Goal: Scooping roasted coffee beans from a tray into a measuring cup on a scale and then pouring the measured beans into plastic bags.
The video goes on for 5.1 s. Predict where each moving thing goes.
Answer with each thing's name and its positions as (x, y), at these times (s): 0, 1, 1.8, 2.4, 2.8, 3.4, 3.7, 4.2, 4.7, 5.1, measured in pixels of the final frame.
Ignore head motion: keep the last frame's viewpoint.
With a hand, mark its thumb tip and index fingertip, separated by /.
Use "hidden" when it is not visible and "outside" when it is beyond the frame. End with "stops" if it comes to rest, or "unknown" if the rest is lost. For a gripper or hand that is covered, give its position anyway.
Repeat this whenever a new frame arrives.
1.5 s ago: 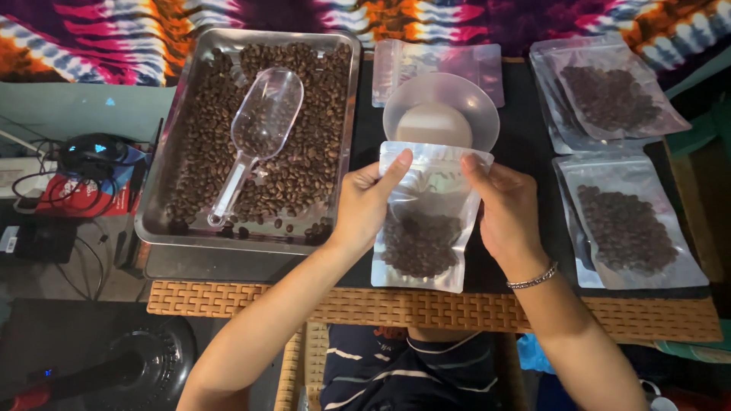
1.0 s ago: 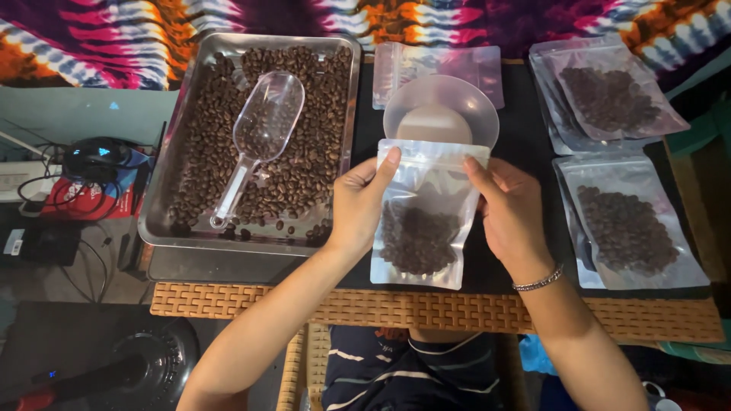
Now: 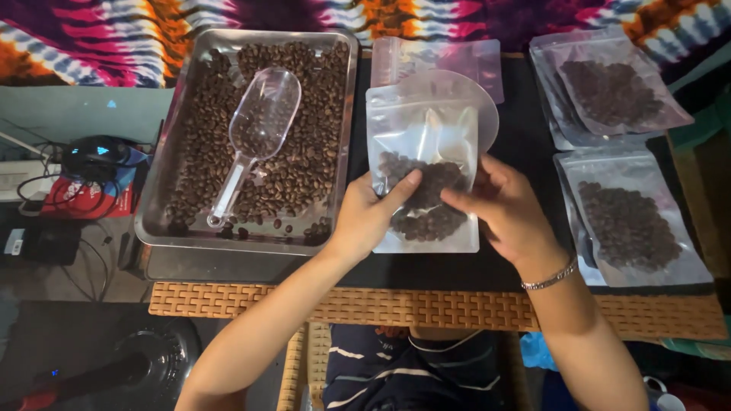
clear zip pouch of coffee beans: (424, 171) (431, 171) (438, 162) (437, 163) (444, 163) (615, 198) (617, 207) (631, 233) (630, 227) (630, 226)
left hand: (420, 175)/(416, 175) (377, 149)/(415, 166) (377, 141)/(413, 172) (373, 138)/(414, 170) (377, 148)/(428, 164) (392, 157)/(440, 178) (413, 168)/(448, 189) (442, 195)/(464, 213) (557, 186)/(558, 184) (600, 201)/(566, 153)
right hand: (432, 196)/(441, 158) (482, 161)/(467, 157) (488, 159)/(473, 151) (484, 151)/(470, 151) (492, 155)/(481, 158) (657, 190)/(664, 163) (653, 198)/(656, 181) (649, 207)/(653, 207) (632, 199)/(653, 182) (637, 192)/(671, 184)

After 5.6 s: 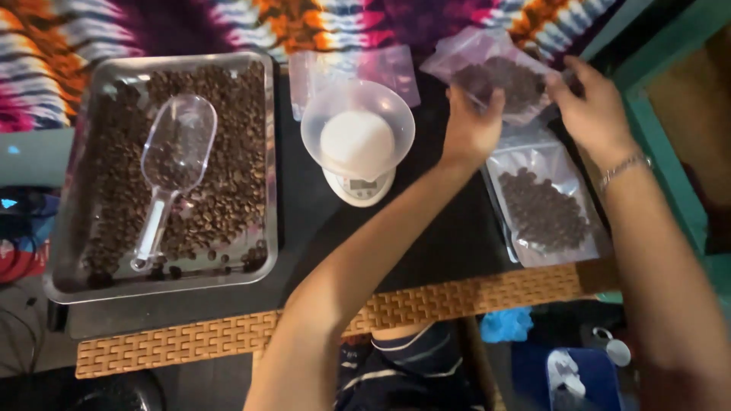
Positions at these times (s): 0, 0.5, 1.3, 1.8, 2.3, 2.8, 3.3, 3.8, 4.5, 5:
clear plastic scoop: (174, 164) (174, 164) (174, 164) (174, 164) (174, 164) (174, 164) (174, 164) (176, 172) (86, 97) (113, 108)
left hand: (500, 90)/(472, 74) (489, 89)/(464, 74) (491, 91)/(472, 91) (346, 86)/(337, 58) (199, 107)/(233, 111) (208, 111)/(236, 115) (251, 125)/(251, 125) (121, 242)/(115, 221) (80, 138)/(77, 111) (123, 137)/(128, 129)
right hand: (551, 76)/(564, 59) (538, 82)/(526, 70) (580, 40)/(584, 33) (447, 82)/(454, 61) (449, 115)/(426, 111) (453, 114)/(422, 110) (465, 117)/(443, 99) (469, 120)/(440, 104) (468, 121)/(435, 109) (472, 120)/(436, 110)

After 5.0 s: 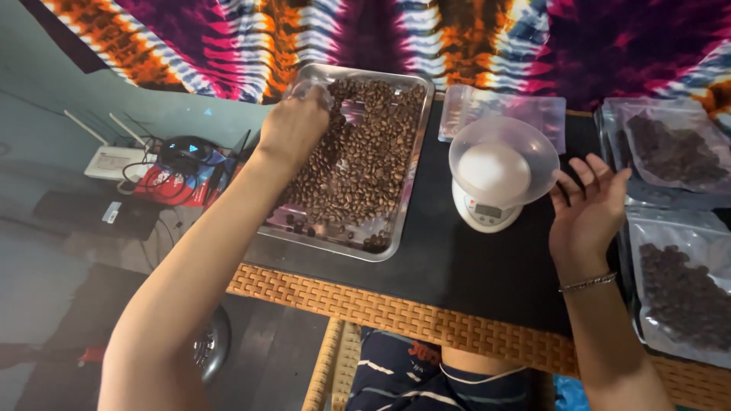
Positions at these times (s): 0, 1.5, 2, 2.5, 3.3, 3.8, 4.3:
clear plastic scoop: (308, 91) (340, 150) (380, 106) (379, 111) (371, 126) (379, 138) (467, 143)
left hand: (310, 114)/(313, 109) (326, 149)/(306, 164) (381, 124)/(354, 118) (377, 117)/(362, 122) (357, 151)/(343, 170) (358, 171)/(340, 189) (426, 181)/(402, 177)
right hand: (631, 172)/(588, 156) (612, 165)/(582, 152) (618, 166)/(588, 154) stops

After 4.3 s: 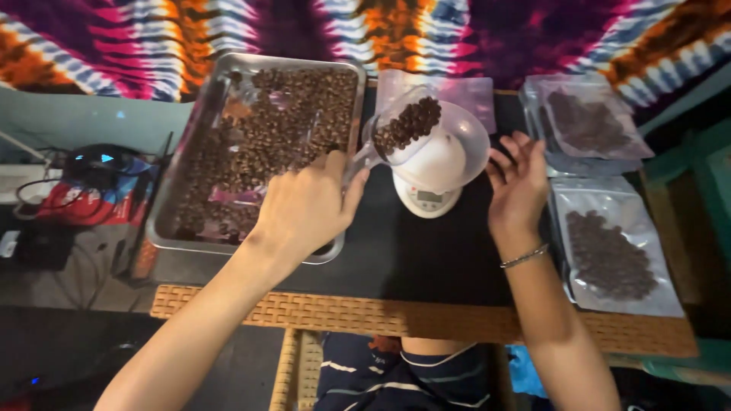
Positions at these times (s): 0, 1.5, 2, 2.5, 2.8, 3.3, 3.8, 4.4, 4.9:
clear plastic scoop: (400, 132) (232, 85) (233, 99) (234, 105) stops
left hand: (362, 176)/(337, 174) (221, 116)/(201, 132) (240, 133)/(208, 113) (310, 208)/(295, 131) (328, 214)/(335, 131) (323, 167)/(328, 163) (320, 145)/(310, 154) (408, 130)/(405, 125) (458, 141)/(444, 136)
right hand: (544, 143)/(518, 133) (538, 144)/(514, 135) (510, 141)/(500, 127) (448, 145)/(427, 132) (510, 150)/(477, 138) (515, 155)/(485, 136) (506, 159)/(481, 135) (514, 152)/(488, 133) (521, 147)/(496, 130)

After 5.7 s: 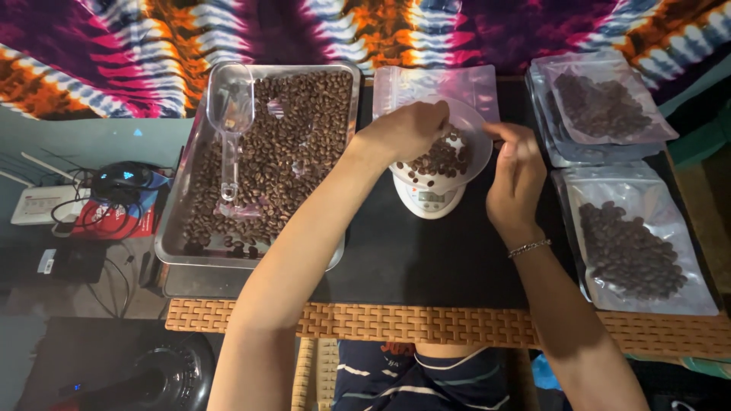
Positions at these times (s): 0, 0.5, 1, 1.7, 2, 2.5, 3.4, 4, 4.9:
left hand: (443, 135)/(441, 127) (433, 133)/(435, 121) (431, 123)/(437, 120) (440, 116)/(442, 113) (448, 116)/(448, 106) (426, 134)/(443, 121) (365, 156)/(374, 131) (366, 140)/(365, 142) (307, 169)/(305, 139)
right hand: (515, 143)/(486, 125) (522, 143)/(490, 125) (570, 132)/(522, 114) (566, 130)/(520, 114) (563, 132)/(517, 118) (563, 131)/(516, 116) (454, 160)/(435, 158) (555, 119)/(505, 85) (555, 123)/(508, 104)

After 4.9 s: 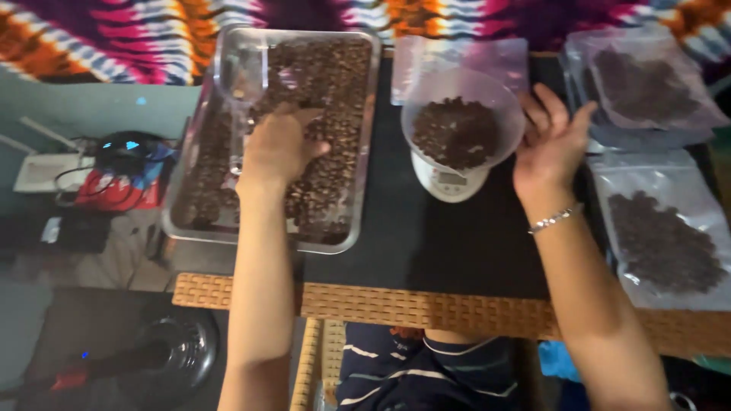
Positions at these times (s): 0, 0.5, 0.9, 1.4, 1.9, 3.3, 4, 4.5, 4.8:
left hand: (322, 147)/(321, 114) (346, 184)/(351, 142) (338, 153)/(342, 147) (339, 159)/(343, 155) (387, 140)/(393, 128) (472, 122)/(485, 103) (459, 149)/(462, 117) (470, 144)/(471, 116) (486, 145)/(482, 120)

